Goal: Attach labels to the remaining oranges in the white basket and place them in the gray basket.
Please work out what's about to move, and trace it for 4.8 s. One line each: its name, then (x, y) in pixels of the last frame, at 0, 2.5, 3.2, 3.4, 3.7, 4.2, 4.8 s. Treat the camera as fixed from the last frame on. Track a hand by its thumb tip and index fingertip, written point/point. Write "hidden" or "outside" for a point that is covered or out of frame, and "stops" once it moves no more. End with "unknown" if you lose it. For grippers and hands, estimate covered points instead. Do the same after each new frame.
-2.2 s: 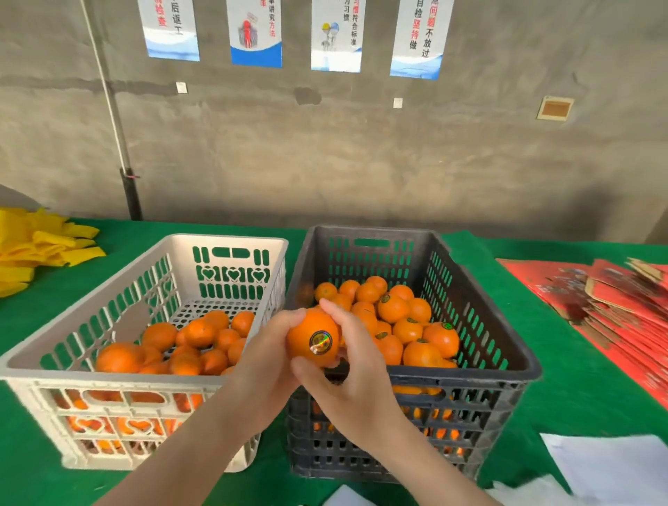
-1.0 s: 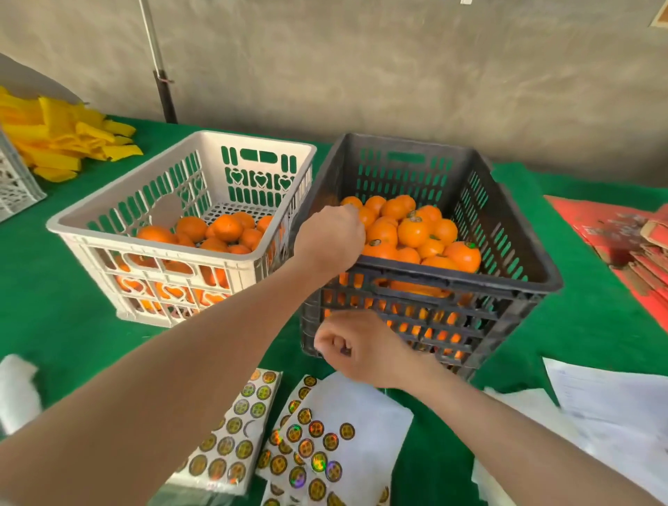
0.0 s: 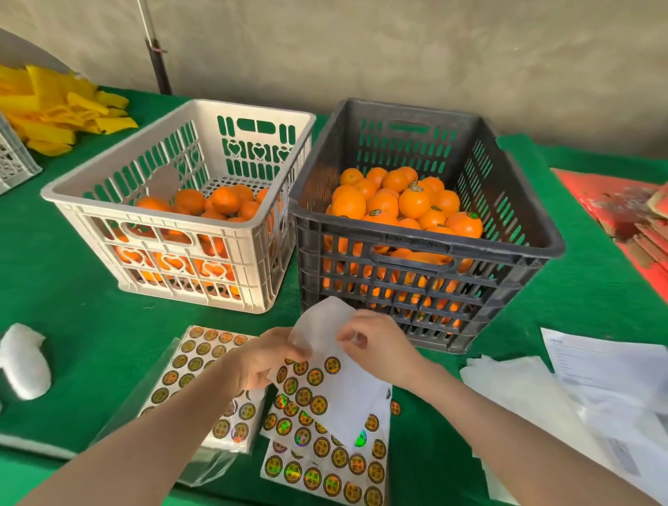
orange: hidden (208, 156) (214, 126) (225, 139) (252, 175) (261, 187) (293, 161)
partly used sticker sheet: (332, 367) hidden hidden hidden hidden (339, 394) (339, 394)
round holographic sticker: hidden (243, 127) (239, 71) (257, 93) (263, 172) (273, 185) (307, 163)
left hand: (307, 360)/(316, 349) (212, 184)/(222, 151) (210, 115)/(259, 151) (223, 120)/(257, 129) (251, 143)/(281, 169) (264, 156)/(292, 183) (287, 136)/(319, 159)
right hand: (341, 337)/(335, 336) (242, 141)/(243, 125) (218, 153)/(240, 71) (243, 154)/(258, 102) (263, 161)/(263, 167) (268, 171)/(277, 179) (278, 186)/(287, 128)

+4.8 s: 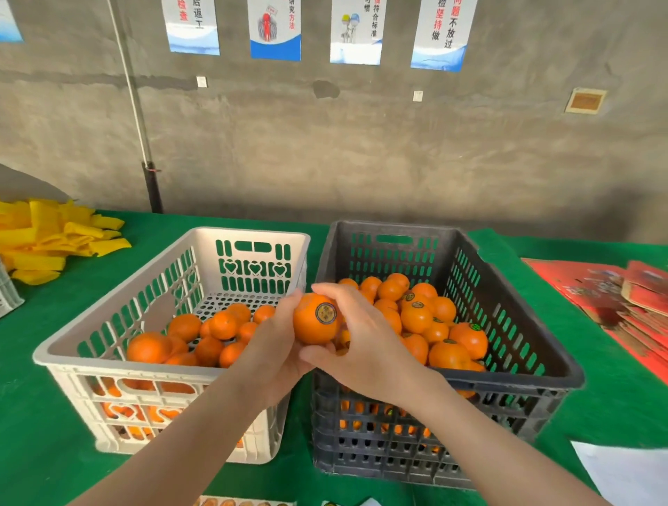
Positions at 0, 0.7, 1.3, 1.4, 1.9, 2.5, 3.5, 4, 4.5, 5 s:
orange: (316, 319) (447, 309) stops
orange: hidden hidden hidden hidden hidden hidden hidden hidden (192, 343) (227, 329)
round holographic sticker: hidden hidden hidden hidden hidden hidden (356, 499) (280, 344) (220, 260) (239, 269)
left hand: (304, 287)/(334, 303) (385, 340)/(368, 350) (379, 318)/(369, 323) (382, 319)/(373, 320) (358, 360)/(360, 341) (341, 504)/outside outside/(350, 501) (293, 412)/(299, 408) (181, 297)/(187, 285) (239, 317)/(226, 309)
right hand: (302, 343)/(307, 285) (451, 323)/(449, 297) outside outside outside (361, 498)/(356, 479) (364, 489)/(369, 501) (289, 356)/(280, 343) (244, 295)/(215, 255) (249, 300)/(236, 263)

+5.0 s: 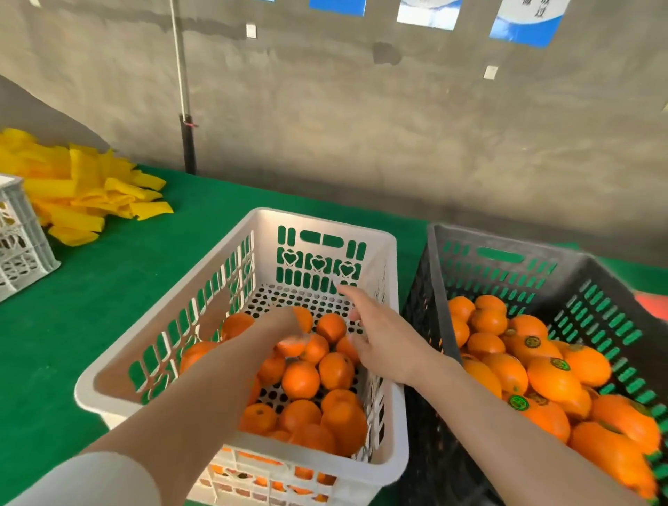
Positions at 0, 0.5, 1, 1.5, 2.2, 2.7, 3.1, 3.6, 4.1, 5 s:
orange: (291, 342) (326, 300) (386, 365) (452, 394) (490, 330) (468, 342) stops
round holographic sticker: (335, 286) (372, 290) (423, 385) (489, 418) (497, 325) hidden hidden hidden hidden hidden
left hand: (309, 333)/(290, 317) (336, 338)/(335, 267) (395, 333)/(393, 313) (463, 358)/(451, 334) (484, 389)/(509, 379) (493, 380)/(504, 371) (479, 390)/(479, 360) outside outside outside
right hand: (345, 330)/(332, 278) (369, 287)/(360, 286) (413, 368)/(431, 383) (484, 406)/(502, 312) (482, 353)/(489, 308) (533, 305)/(537, 275) outside outside outside outside

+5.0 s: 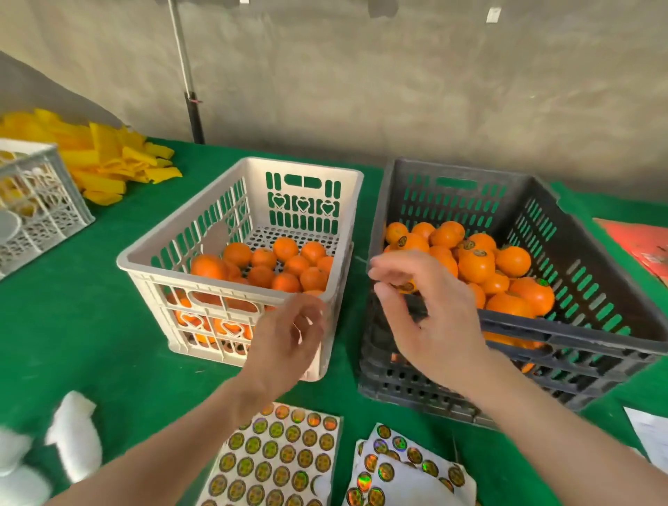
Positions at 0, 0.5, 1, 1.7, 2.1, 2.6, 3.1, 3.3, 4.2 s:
orange: hidden (277, 291) (285, 253) (293, 218) (314, 232) (333, 249) (440, 224) (485, 255) (491, 296)
partly used sticker sheet: (405, 486) (405, 486) (405, 486) (405, 486) (405, 486) (405, 486) (405, 486) (405, 486) outside
round holographic sticker: (361, 260) (277, 207) (306, 187) (304, 168) (334, 218) (341, 244) (458, 220) (494, 248) (506, 291)
left hand: (321, 318)/(326, 312) (294, 289)/(282, 288) (276, 273)/(290, 241) (273, 200)/(327, 234) (298, 190)/(319, 217) (322, 202)/(344, 234) (416, 191)/(410, 205) (415, 249)/(418, 234) (360, 366)/(364, 354)
right hand: (381, 279)/(372, 259) (299, 244)/(279, 203) (316, 215)/(312, 187) (291, 246)/(308, 174) (333, 214)/(332, 218) (336, 235)/(353, 243) (418, 253)/(429, 189) (475, 280)/(474, 227) (391, 474)/(425, 461)

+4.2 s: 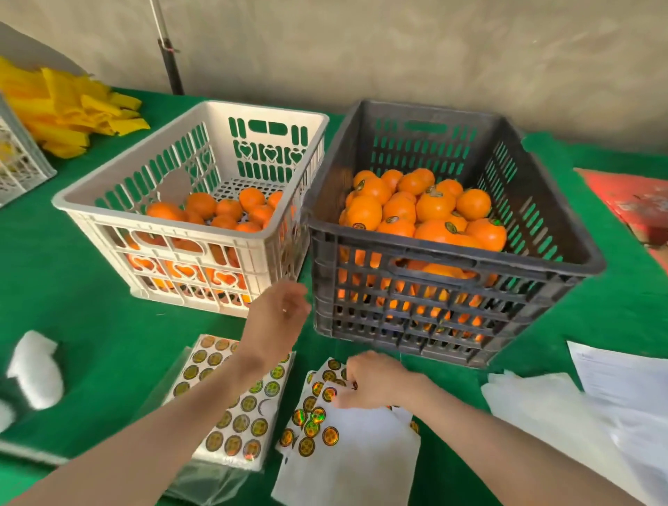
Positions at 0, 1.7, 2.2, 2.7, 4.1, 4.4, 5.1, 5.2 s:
orange: hidden hidden (173, 188) (194, 182) (304, 188) (322, 197) (472, 204) (487, 232)
partly used sticker sheet: (350, 454) (351, 400) stops
round holographic sticker: hidden (228, 103) (205, 146) (233, 137) (313, 184) (331, 193) (483, 193) (487, 223)
left hand: (303, 301)/(307, 290) (207, 199)/(217, 193) (170, 188)/(172, 176) (192, 192)/(195, 167) (303, 164)/(324, 154) (322, 172)/(339, 160) (389, 201)/(390, 191) (385, 203)/(394, 202)
right hand: (334, 399)/(365, 386) (258, 152)/(237, 111) (238, 178)/(202, 143) (247, 163)/(233, 136) (314, 173)/(313, 186) (330, 187)/(336, 193) (458, 227)/(474, 168) (481, 251)/(483, 213)

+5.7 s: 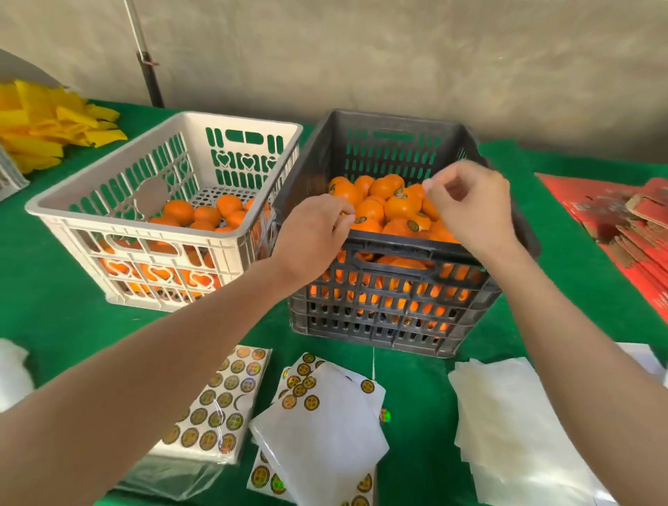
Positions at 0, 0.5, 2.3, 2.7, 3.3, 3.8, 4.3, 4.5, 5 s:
orange: hidden hidden (249, 229) (249, 229) (241, 201) (212, 161) (253, 185) stops
partly used sticker sheet: (322, 433) (320, 441) (274, 340) hidden hidden hidden hidden hidden hidden
round holographic sticker: hidden hidden (187, 127) (216, 141) (226, 127) (192, 82) (240, 122) (246, 178) (242, 178)
left hand: (348, 210)/(349, 208) (280, 347)/(287, 331) (169, 156)/(177, 149) (229, 218)/(227, 219) (235, 182)/(235, 185) (178, 142)/(206, 149) (217, 159)/(244, 162) (223, 148)/(253, 156) (223, 154)/(259, 158)
right hand: (426, 179)/(430, 187) (316, 393)/(348, 374) (210, 164)/(193, 123) (230, 179)/(213, 132) (234, 165)/(228, 124) (186, 164)/(191, 77) (241, 165)/(232, 118) (245, 167)/(246, 176) (238, 168)/(246, 173)

